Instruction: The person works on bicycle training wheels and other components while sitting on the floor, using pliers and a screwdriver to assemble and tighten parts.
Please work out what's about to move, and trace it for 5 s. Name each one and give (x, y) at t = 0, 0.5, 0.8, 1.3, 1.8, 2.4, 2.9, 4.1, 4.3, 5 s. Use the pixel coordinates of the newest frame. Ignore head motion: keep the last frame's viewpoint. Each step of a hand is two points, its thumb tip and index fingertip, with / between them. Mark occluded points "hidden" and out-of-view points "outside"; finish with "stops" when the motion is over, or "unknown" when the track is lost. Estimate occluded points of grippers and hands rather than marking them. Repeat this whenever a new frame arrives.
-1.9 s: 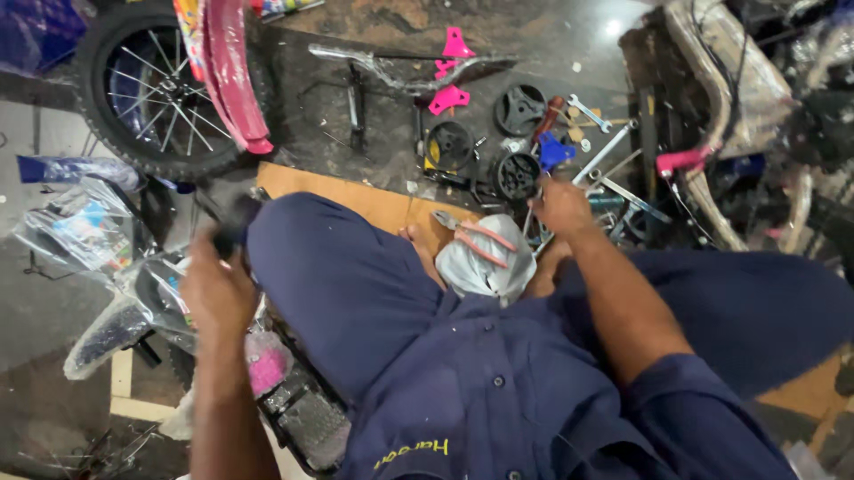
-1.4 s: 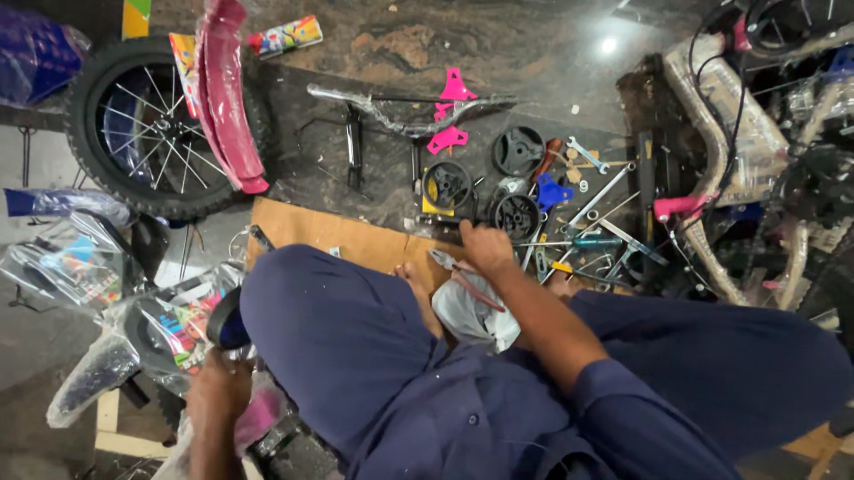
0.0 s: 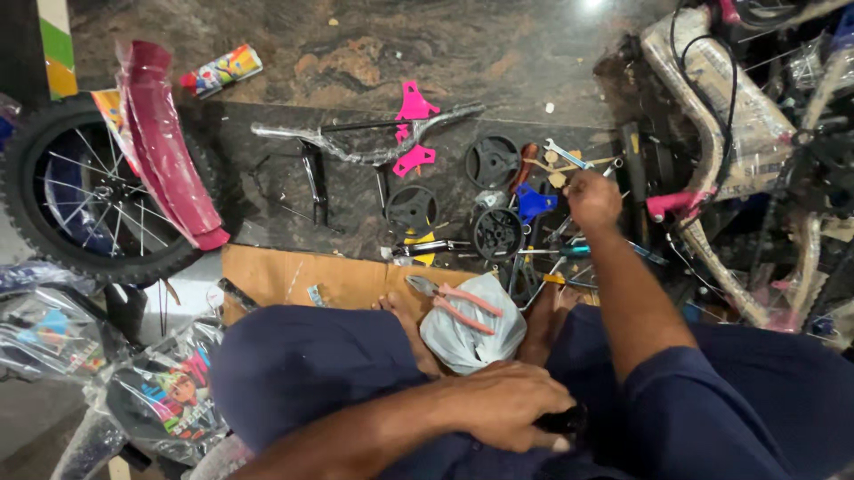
black plastic training wheel: (496, 232) (496, 232) (496, 232) (496, 232) (499, 221) (466, 286) (498, 341) (420, 237) (430, 247) (427, 245)
black metal training wheel bracket with axle: (563, 420) (501, 331) (480, 368) (447, 346) (415, 274) (422, 280) (463, 313) hidden hidden hidden
left hand: (559, 456)/(561, 428) (526, 372)/(501, 313) (499, 393)/(484, 334) (470, 367)/(452, 315) (432, 282)/(419, 250) (433, 290)/(421, 253) (460, 329)/(457, 297) (413, 249)/(394, 201) (423, 257)/(407, 211) (420, 254)/(406, 208)
right hand: (568, 187)/(571, 184) (550, 245)/(559, 239) (533, 383)/(544, 367) (502, 370)/(499, 294) (493, 256)/(518, 190) (470, 321)/(487, 235) (473, 392)/(507, 331) (576, 185)/(572, 179) (570, 183)/(571, 178) (573, 190)/(573, 186)

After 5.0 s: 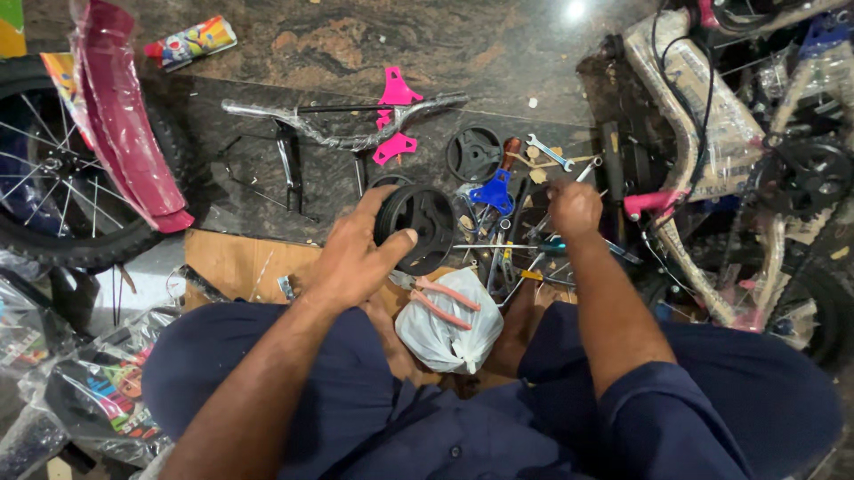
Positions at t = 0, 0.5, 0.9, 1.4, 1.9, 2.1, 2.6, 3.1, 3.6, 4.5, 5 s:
black plastic training wheel: (415, 228) (403, 240) (422, 267) (429, 286) (435, 292) (435, 291) (430, 294) (434, 280) (432, 274) stops
small metal retaining clip: hidden (524, 180) (427, 275) (432, 287) hidden hidden hidden hidden hidden (432, 276) (429, 274)
left hand: (408, 236)/(395, 191) (392, 239)/(383, 184) (410, 261)/(422, 206) (414, 283)/(429, 224) (428, 288)/(443, 224) (428, 280)/(443, 220) (419, 263)/(434, 221) (428, 276)/(425, 219) (426, 275)/(420, 228) (421, 278)/(418, 228) (416, 268)/(418, 227)
right hand: (554, 191)/(553, 188) (532, 181)/(534, 176) (436, 281)/(434, 273) (456, 306)/(444, 295) (455, 287)/(452, 278) (452, 285)/(449, 275) (437, 311)/(439, 275) (453, 319)/(456, 235) (462, 306)/(460, 237) (443, 329)/(455, 226) (451, 292)/(456, 264)

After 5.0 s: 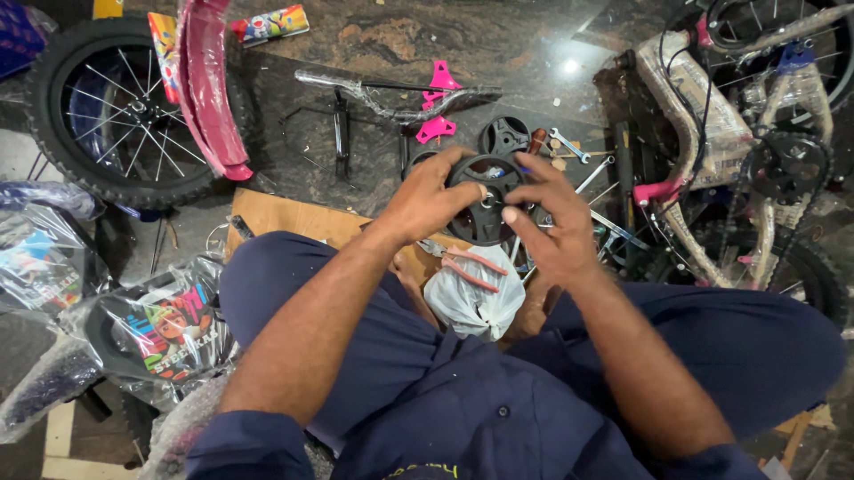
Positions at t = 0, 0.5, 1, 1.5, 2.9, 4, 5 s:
black plastic training wheel: (486, 199) (485, 202) (484, 200) (484, 194) (446, 157) (340, 237) (338, 229)
black metal training wheel bracket with axle: hidden hidden hidden hidden (343, 208) (262, 254) (261, 249)
left hand: (479, 192)/(477, 163) (482, 198)/(477, 164) (481, 198)/(475, 165) (481, 195)/(474, 162) (447, 157)/(424, 115) (348, 237)/(300, 207) (347, 229)/(290, 210)
right hand: (508, 214)/(516, 187) (509, 199)/(518, 187) (501, 202)/(509, 190) (510, 193)/(514, 178) (505, 193)/(503, 179) (408, 262)/(374, 232) (399, 263)/(377, 222)

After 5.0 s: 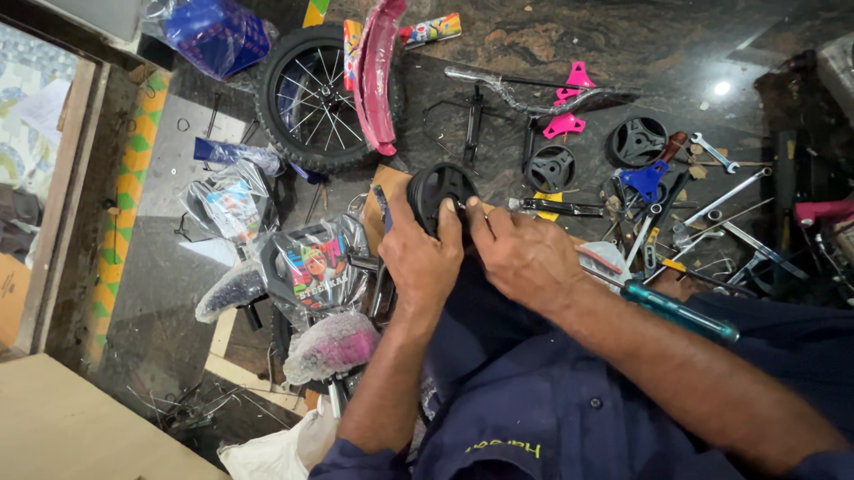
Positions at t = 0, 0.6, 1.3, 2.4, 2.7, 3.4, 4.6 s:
black plastic training wheel: (443, 200) (442, 209) (430, 220) (439, 222) (443, 219) (454, 224) (463, 232)
black metal training wheel bracket with axle: (382, 207) hidden hidden (372, 292) (375, 290) (381, 289) (386, 299)
pink-handled pliers: (598, 261) (598, 261) (554, 262) (562, 213) (536, 249) (526, 261) (539, 254)
teal-handled screwdriver: (651, 301) (633, 303) (563, 296) stops
small metal retaining clip: hidden (451, 213) (435, 221) (448, 225) (453, 221) hidden hidden
left hand: (451, 201)/(408, 179) (438, 209)/(396, 187) (429, 230)/(393, 195) (450, 235)/(398, 196) (450, 231)/(404, 195) (463, 238)/(420, 203) (471, 245)/(439, 210)
right hand: (490, 240)/(477, 199) (480, 255)/(467, 222) (566, 272)/(569, 266) (554, 248)/(547, 223) (552, 282)/(540, 251) (554, 288)/(564, 265) (564, 301)/(569, 281)

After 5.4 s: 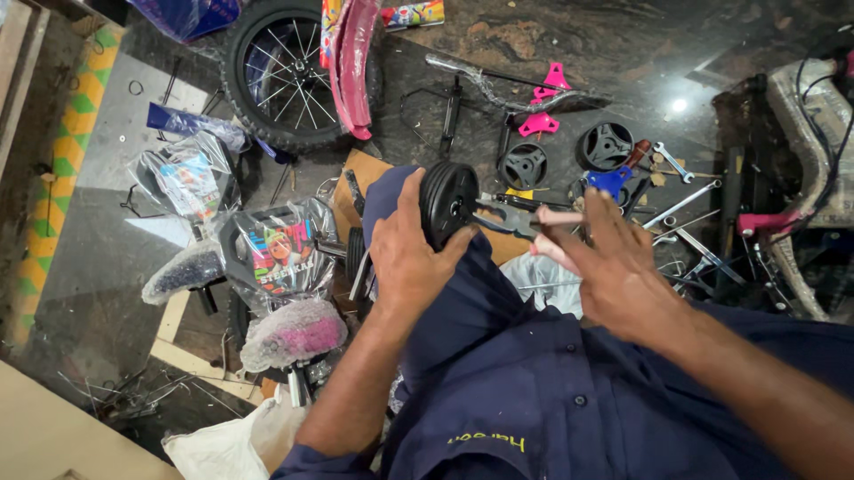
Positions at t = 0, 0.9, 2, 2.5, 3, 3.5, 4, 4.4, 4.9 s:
black plastic training wheel: (448, 205) (451, 207) (450, 207) (455, 211) (459, 213) (461, 213) (463, 214) (465, 213) (442, 218)
pink-handled pliers: (534, 227) (525, 226) (527, 232) (524, 250) (534, 240) (530, 241) (534, 241) (540, 271) (602, 254)
small metal retaining clip: (458, 207) hidden (458, 208) hidden hidden hidden hidden hidden (448, 221)
left hand: (471, 231)/(415, 169) (468, 235)/(420, 172) (475, 235)/(416, 173) (472, 242)/(425, 178) (480, 238)/(427, 179) (481, 245)/(431, 180) (481, 239)/(434, 179) (481, 247)/(437, 179) (466, 248)/(408, 175)
right hand: (585, 281)/(544, 224) (582, 299)/(524, 217) (582, 276)/(541, 221) (585, 299)/(543, 251) (587, 305)/(571, 245) (589, 317)/(569, 275) (585, 323)/(561, 276) (572, 314)/(552, 301) (622, 284)/(609, 259)

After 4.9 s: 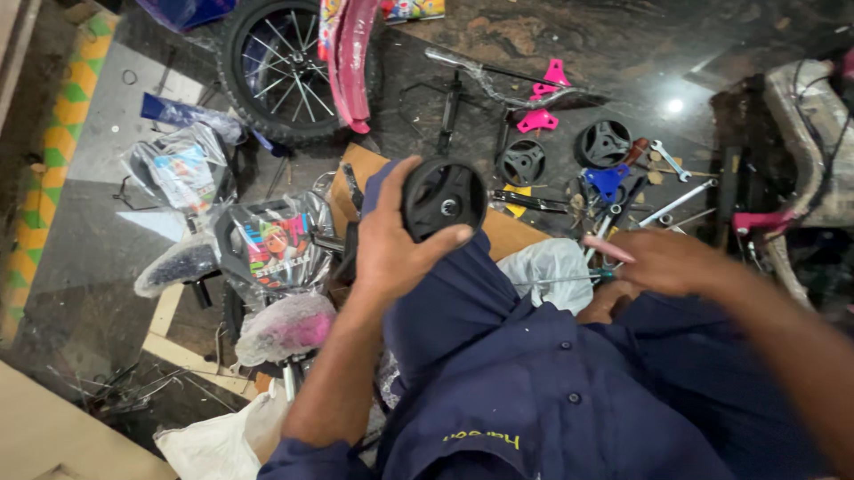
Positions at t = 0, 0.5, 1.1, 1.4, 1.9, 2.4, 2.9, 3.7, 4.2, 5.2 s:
black plastic training wheel: (443, 203) (396, 227) (381, 217) (398, 216) (421, 206) (428, 219) (434, 225) (450, 250) (463, 234) (462, 293)
black metal training wheel bracket with axle: (350, 267) (323, 276) (325, 270) (326, 267) (328, 263) (337, 278) (341, 279) (352, 276) (339, 261) (405, 240)
blue three-pronged hub cap: (606, 181) (606, 181) (606, 181) (594, 175) (501, 170) (402, 232) (398, 248) (441, 269) (449, 246) hidden
pink-handled pliers: (598, 245) (512, 239) (527, 217) stops
small metal retaining clip: (450, 207) (400, 230) (385, 222) (404, 221) (423, 206) hidden hidden hidden hidden hidden
left hand: (466, 233)/(410, 160) (369, 221)/(366, 188) (347, 225)/(348, 193) (362, 216)/(360, 190) (371, 198)/(389, 169) (432, 230)/(402, 182) (447, 239)/(408, 191) (433, 266)/(418, 222) (444, 255)/(412, 210) (480, 313)/(449, 276)
right hand: (617, 274)/(605, 250) (527, 281)/(512, 243) (544, 178)/(551, 170) (590, 193)/(616, 171) (533, 182)/(545, 172) (442, 267)/(441, 235) (451, 247)/(432, 218) (479, 234)/(468, 204) (507, 230)/(494, 210) (470, 302)/(467, 267)

